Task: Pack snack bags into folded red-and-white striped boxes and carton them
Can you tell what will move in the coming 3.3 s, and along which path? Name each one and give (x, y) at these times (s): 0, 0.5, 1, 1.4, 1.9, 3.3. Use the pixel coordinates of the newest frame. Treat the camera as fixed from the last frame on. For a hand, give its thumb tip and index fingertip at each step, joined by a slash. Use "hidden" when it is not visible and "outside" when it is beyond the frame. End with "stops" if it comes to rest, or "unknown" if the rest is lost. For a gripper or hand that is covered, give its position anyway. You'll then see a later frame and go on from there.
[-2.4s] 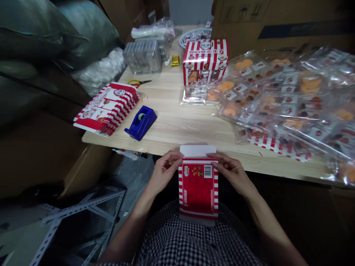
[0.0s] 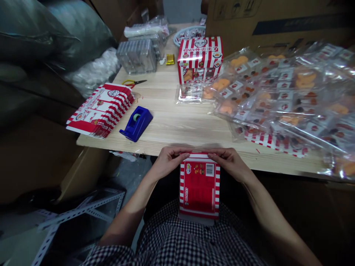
left hand: (190, 155)/(194, 152) (189, 153)/(193, 150) (190, 164)/(197, 159) (190, 174)/(198, 158) (188, 164)/(186, 156) (184, 173)/(185, 169)
right hand: (209, 156)/(203, 152) (206, 154)/(200, 150) (211, 167)/(202, 158) (211, 170)/(202, 160) (207, 163)/(204, 157) (207, 171)/(200, 168)

